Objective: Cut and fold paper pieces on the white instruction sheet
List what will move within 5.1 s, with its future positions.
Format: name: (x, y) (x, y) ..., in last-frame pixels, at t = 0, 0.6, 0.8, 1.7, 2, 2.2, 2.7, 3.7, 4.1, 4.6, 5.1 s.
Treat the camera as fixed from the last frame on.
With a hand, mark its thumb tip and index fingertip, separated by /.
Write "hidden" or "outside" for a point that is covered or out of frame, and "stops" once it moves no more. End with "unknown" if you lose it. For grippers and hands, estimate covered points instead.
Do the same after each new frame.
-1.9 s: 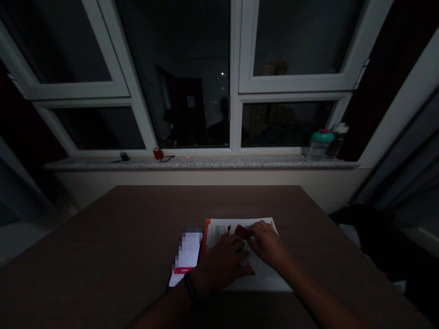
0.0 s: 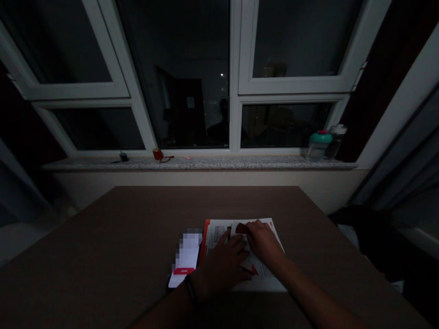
left hand: (255, 281)/(252, 256) (256, 287)/(255, 262) (255, 287)/(255, 261) (255, 281)/(253, 260) (255, 277)/(251, 259) (255, 278)/(252, 258) (245, 266)/(245, 253) (246, 270)/(248, 249) (247, 270)/(249, 250) (247, 270)/(247, 252) (245, 266)/(246, 252)
right hand: (252, 235)/(245, 232) (252, 236)/(245, 231) (252, 235)/(246, 231) (252, 234)/(247, 230) (253, 235)/(247, 229) (252, 234)/(247, 230) (256, 238)/(249, 238) (252, 246)/(236, 239) (256, 247)/(235, 236) (257, 248)/(237, 240) (257, 248)/(238, 244)

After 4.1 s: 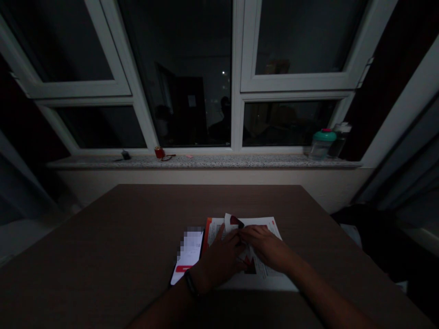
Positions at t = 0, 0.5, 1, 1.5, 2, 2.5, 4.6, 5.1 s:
left hand: (248, 268)/(250, 248) (249, 268)/(249, 251) (247, 265)/(248, 250) (246, 266)/(248, 252) (246, 266)/(247, 252) (242, 265)/(245, 252) (241, 274)/(244, 265) (241, 275)/(244, 264)
right hand: (257, 246)/(236, 234) (259, 247)/(239, 238) (259, 247)/(239, 242) (259, 248)/(238, 242) (258, 249)/(239, 240) (259, 248)/(240, 240) (245, 244)/(239, 241) (247, 248)/(238, 239)

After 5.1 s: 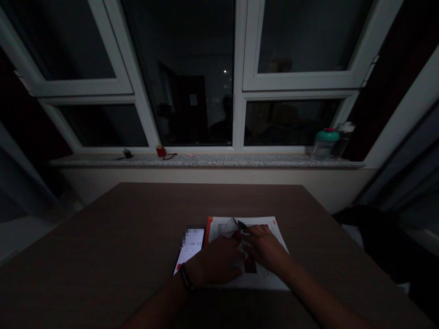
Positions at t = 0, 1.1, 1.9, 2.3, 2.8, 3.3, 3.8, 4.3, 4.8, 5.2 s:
right hand: (247, 247)/(238, 238) (248, 252)/(237, 236) (248, 249)/(240, 241) (248, 250)/(241, 242) (248, 239)/(243, 242) (246, 246)/(242, 243) (250, 236)/(242, 238) (253, 236)/(241, 236) (252, 236)/(243, 237) (249, 238)/(242, 238)

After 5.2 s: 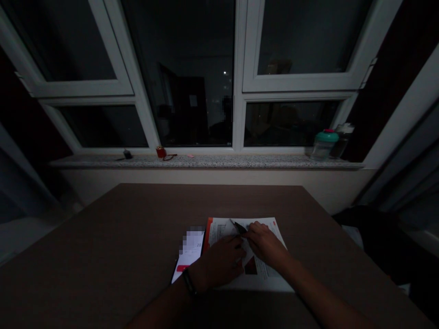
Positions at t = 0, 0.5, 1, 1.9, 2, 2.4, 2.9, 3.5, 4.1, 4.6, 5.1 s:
left hand: (243, 268)/(244, 262) (244, 274)/(247, 262) (245, 278)/(247, 267) (244, 274)/(248, 259) (244, 274)/(249, 260) (244, 278)/(250, 259) (246, 281)/(251, 256) (247, 283)/(247, 260) (247, 285)/(249, 256) (247, 272)/(247, 262) (231, 243)/(226, 237)
right hand: (249, 240)/(242, 239) (249, 243)/(242, 239) (250, 241)/(243, 240) (247, 265)/(242, 242) (247, 260)/(243, 242) (248, 255)/(243, 242) (249, 250)/(242, 241) (247, 263)/(244, 244) (252, 244)/(247, 244) (249, 245)/(239, 242) (248, 251)/(239, 249)

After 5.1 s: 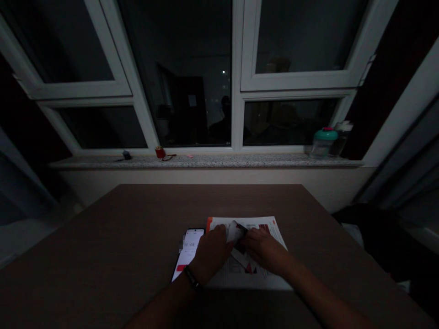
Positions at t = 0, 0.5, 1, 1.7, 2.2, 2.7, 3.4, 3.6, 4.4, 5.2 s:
left hand: (231, 242)/(226, 237) (232, 241)/(225, 244) (231, 242)/(225, 244) (229, 240)/(223, 243) (228, 238)/(224, 240) (227, 236)/(224, 238) (237, 245)/(237, 236) (239, 248)/(241, 234) (235, 248)/(237, 235) (233, 243)/(236, 237)
right hand: (248, 249)/(239, 248) (248, 252)/(237, 246) (247, 254)/(235, 249) (244, 257)/(234, 253) (241, 259)/(232, 255) (241, 258)/(232, 253) (247, 250)/(238, 245) (249, 248)/(238, 243) (250, 246)/(241, 242) (251, 250)/(240, 245)

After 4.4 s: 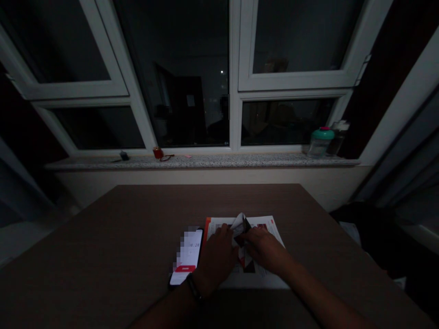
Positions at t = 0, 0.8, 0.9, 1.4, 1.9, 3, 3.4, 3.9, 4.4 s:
folded red and white printed paper: (241, 239) (240, 240) (239, 243) (234, 246) (242, 239) (246, 238) stops
left hand: (234, 248)/(235, 235) (232, 243)/(235, 237) (229, 242)/(233, 234) (222, 240)/(227, 226) (234, 242)/(234, 235) (239, 256)/(246, 244) (248, 266)/(255, 249) (238, 251)/(245, 240) (241, 256)/(247, 238)
right hand: (248, 245)/(240, 241) (250, 250)/(239, 245) (248, 251)/(239, 248) (242, 256)/(232, 255) (248, 248)/(241, 247) (252, 241)/(243, 239) (249, 242)/(239, 236) (252, 244)/(237, 236) (253, 243)/(239, 237)

